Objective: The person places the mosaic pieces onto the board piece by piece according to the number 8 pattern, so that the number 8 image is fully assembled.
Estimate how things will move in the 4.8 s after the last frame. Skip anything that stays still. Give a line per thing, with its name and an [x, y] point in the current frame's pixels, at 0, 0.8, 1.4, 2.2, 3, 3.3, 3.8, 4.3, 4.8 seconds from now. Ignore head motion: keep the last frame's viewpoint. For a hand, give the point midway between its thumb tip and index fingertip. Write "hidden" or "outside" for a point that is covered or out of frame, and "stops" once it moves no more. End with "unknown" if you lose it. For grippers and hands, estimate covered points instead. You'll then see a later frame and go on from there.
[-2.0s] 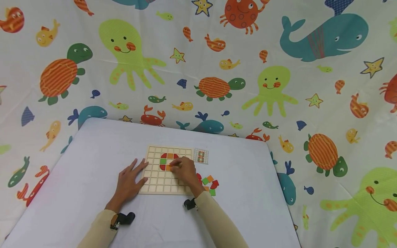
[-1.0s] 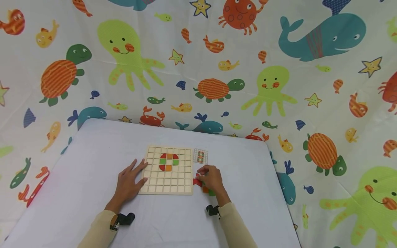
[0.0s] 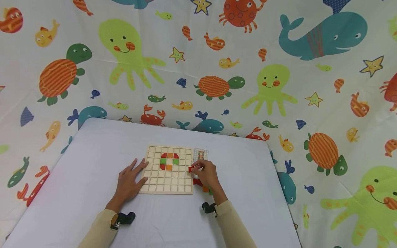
red quarter-circle tile: [191, 169] [175, 167] stops
red quarter-circle tile: [196, 181] [196, 181] [196, 181] [196, 181] [196, 181] [196, 180] [192, 174] [176, 173] [165, 174]
right hand: [187, 169] [172, 167] [171, 168] [187, 165] [191, 182] [193, 182] [188, 175] [172, 171] [162, 173]

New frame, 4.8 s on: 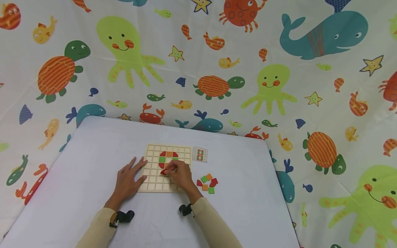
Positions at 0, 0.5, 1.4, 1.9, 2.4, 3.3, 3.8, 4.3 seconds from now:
orange square tile: [209, 176] [209, 176] [209, 176] hidden hidden [209, 177] [200, 173] [179, 171]
right hand: [161, 171] [158, 171] [163, 171] [183, 172] [203, 174] [207, 176] [197, 171] [177, 169]

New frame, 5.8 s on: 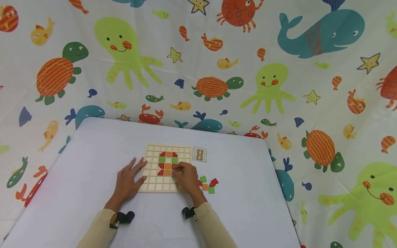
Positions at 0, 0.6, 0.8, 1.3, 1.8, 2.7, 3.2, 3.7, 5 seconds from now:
red quarter-circle tile: [200, 183] [199, 182] [199, 182] [198, 182] [194, 177] [174, 172] stops
right hand: [169, 171] [192, 179] [195, 184] [194, 185] [190, 178] [171, 172] [170, 173] [183, 169] [201, 178]

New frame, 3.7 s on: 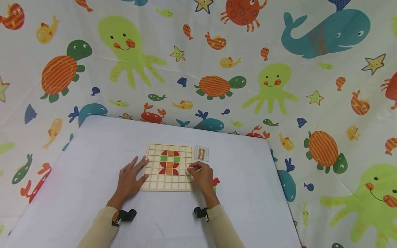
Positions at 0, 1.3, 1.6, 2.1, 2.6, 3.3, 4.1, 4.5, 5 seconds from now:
green square tile: hidden [205, 178] [205, 178] [203, 177] [186, 176] [164, 177] stops
right hand: [185, 168] [202, 177] [201, 179] [201, 177] [184, 175] [162, 177] [159, 178] [172, 176] [200, 176]

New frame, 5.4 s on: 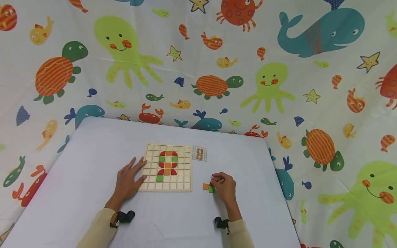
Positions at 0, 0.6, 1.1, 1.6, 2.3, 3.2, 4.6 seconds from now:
green square tile: [211, 189] [211, 189] [211, 189] [211, 189] [211, 190] [188, 181] [173, 178]
red quarter-circle tile: [212, 183] [206, 181] stops
right hand: [209, 179] [206, 178] [203, 180] [211, 181] [207, 190] [185, 181] [173, 177]

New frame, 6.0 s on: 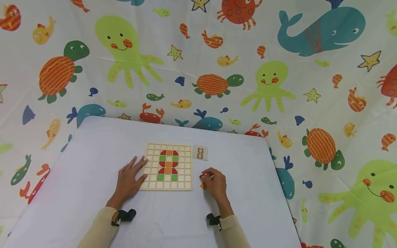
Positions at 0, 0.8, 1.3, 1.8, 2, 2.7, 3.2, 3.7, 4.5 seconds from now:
red quarter-circle tile: [202, 177] [163, 183] [160, 184] stops
orange square tile: [203, 186] [203, 186] [203, 186] [203, 186] [203, 186] [203, 185] [195, 182] [172, 181] [167, 184]
right hand: [199, 177] [160, 183] [156, 183] [171, 178] [185, 178] [200, 187] [191, 182] [168, 181] [164, 183]

